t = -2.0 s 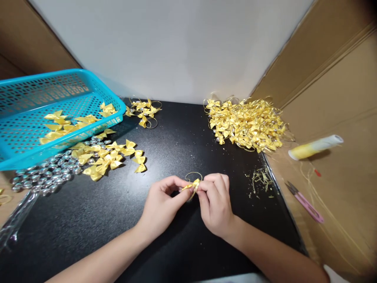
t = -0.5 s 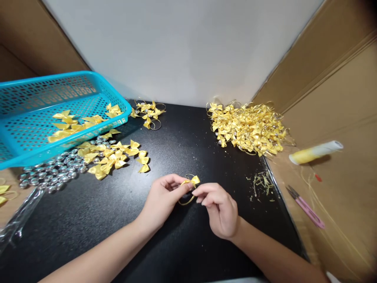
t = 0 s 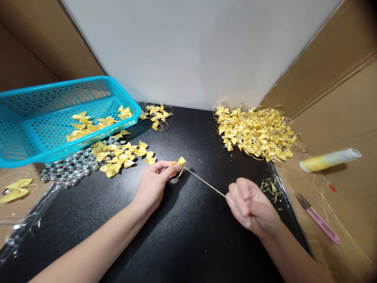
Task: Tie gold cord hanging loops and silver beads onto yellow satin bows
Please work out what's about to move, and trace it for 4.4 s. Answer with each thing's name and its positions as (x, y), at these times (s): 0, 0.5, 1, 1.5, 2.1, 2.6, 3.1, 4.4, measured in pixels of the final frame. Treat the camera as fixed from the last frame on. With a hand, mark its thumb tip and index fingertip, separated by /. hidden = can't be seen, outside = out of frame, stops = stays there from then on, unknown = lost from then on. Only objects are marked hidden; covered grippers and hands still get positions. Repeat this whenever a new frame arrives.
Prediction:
yellow satin bow with silver bead: (180, 164) (183, 164) (181, 163) (184, 165) (199, 186) (204, 193) (203, 191) (204, 190)
thin gold cord: (205, 182) (214, 174) (221, 170) (227, 164) (225, 183) (223, 184) (197, 174) (197, 175)
left hand: (182, 166)/(178, 169) (184, 165)/(182, 167) (182, 163)/(179, 165) (184, 166)/(180, 169) (200, 186)/(194, 189) (204, 206)/(206, 195) (203, 192)/(205, 188) (203, 193)/(204, 191)
right hand: (242, 197)/(246, 201) (261, 184)/(266, 190) (287, 183)/(289, 183) (290, 166)/(298, 163) (265, 167)/(264, 171) (239, 182)/(242, 178) (211, 192)/(209, 198) (212, 198)/(207, 200)

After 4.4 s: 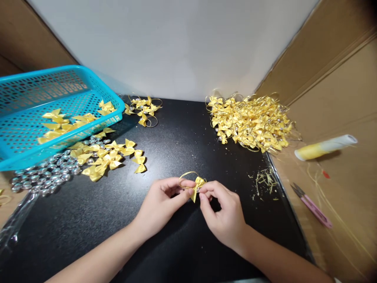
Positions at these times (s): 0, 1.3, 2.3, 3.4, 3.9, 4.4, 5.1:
thin gold cord: (190, 173) (190, 175) (189, 174) (187, 182) (190, 178) (186, 176) (185, 173)
left hand: (196, 192)/(198, 188) (195, 190)/(185, 192) (192, 187)/(183, 188) (193, 187)/(183, 192) (189, 189)/(191, 189) (189, 185)/(190, 190) (183, 179)/(184, 175)
right hand: (206, 195)/(201, 198) (200, 193)/(197, 200) (198, 193)/(196, 199) (199, 192)/(196, 198) stops

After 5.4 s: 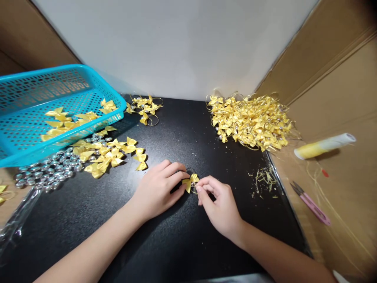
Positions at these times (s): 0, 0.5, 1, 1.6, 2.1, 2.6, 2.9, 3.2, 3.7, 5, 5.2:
yellow satin bow with silver bead: (191, 182) (192, 180) (193, 179) (193, 180) (195, 180) (196, 178) stops
left hand: (185, 182)/(188, 180) (188, 183)/(188, 184) (189, 182)/(187, 184) (188, 180)/(188, 181) (188, 181)/(190, 182) (189, 181)/(190, 183) (189, 180)/(191, 183) (189, 181)/(191, 182) (189, 182)/(192, 183) (193, 184)/(194, 185) (193, 185)/(194, 186)
right hand: (198, 187)/(197, 193) (198, 189)/(195, 195) (198, 187)/(197, 193) (199, 188)/(198, 194) (199, 187)/(198, 194) (199, 185)/(198, 193) (198, 185)/(198, 192) (198, 184)/(198, 192) (194, 184)/(195, 191) (193, 182)/(195, 188) (194, 181)/(195, 187)

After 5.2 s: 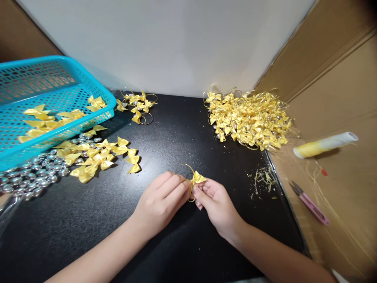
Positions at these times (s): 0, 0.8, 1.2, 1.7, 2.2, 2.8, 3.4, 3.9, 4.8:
yellow satin bow with silver bead: (196, 181) (192, 182) (190, 184) (189, 183) (183, 175) (185, 183) (189, 188) (189, 187) (186, 190)
thin gold cord: (190, 171) (183, 187) (182, 185) (186, 185) (194, 187) (195, 182) (194, 182) (195, 184) (185, 178)
left hand: (189, 188)/(190, 190) (187, 186)/(183, 189) (191, 187)/(189, 189) (189, 186)/(182, 193) (182, 178)/(179, 183) (187, 186)/(180, 188) (186, 191)/(187, 189) (189, 189)/(184, 189) (190, 187)/(187, 191)
right hand: (190, 185)/(191, 190) (190, 185)/(190, 188) (192, 186)/(193, 192) (192, 188)/(192, 190) (201, 189)/(206, 197) (202, 189)/(197, 188) (196, 185)/(192, 189) (204, 185)/(198, 188) (196, 186)/(190, 189)

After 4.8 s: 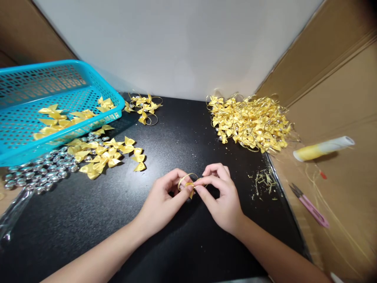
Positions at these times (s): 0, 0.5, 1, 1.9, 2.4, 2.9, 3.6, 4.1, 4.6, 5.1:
yellow satin bow with silver bead: (190, 188) (192, 190) (191, 190) (186, 188) (186, 189) (189, 186) (188, 183) stops
thin gold cord: (189, 176) (195, 176) (195, 176) (194, 181) (187, 179) (207, 183) (225, 170) (226, 166) (226, 176) (228, 173)
left hand: (194, 185)/(190, 189) (195, 184)/(190, 183) (194, 184)/(191, 185) (191, 192)/(188, 187) (190, 191)/(185, 189) (186, 190)/(183, 189) (184, 189)/(183, 189) (187, 182)/(188, 181) (188, 184)/(186, 181) (188, 185)/(186, 185)
right hand: (199, 185)/(193, 187) (198, 186)/(192, 189) (198, 186)/(195, 188) (200, 189)/(196, 194) (196, 190)/(191, 191) (219, 179)/(217, 185) (285, 155)/(285, 157) (270, 157)/(273, 156) (285, 163)/(286, 164) (287, 158)/(288, 160)

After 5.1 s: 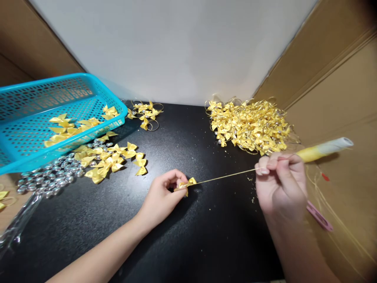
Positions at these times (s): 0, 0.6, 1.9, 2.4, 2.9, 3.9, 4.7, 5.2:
yellow satin bow with silver bead: (188, 185) (188, 183) (178, 174) (202, 182) (187, 171) (189, 177) (196, 163) (198, 162)
thin gold cord: (225, 176) (224, 185) (191, 142) (199, 157) (188, 157) (189, 160) (190, 157) (197, 149)
left hand: (188, 189)/(186, 189) (189, 188)/(189, 187) (171, 138)/(180, 155) (206, 167)/(202, 175) (189, 150)/(193, 161) (192, 164)/(198, 169) (192, 164)/(191, 159) (194, 163)/(196, 157)
right hand: (280, 160)/(282, 162) (280, 174)/(280, 178) (207, 133)/(211, 137) (193, 144)/(193, 144) (192, 155)/(188, 160) (201, 164)/(201, 168) (207, 157)/(207, 162) (202, 159)/(203, 163)

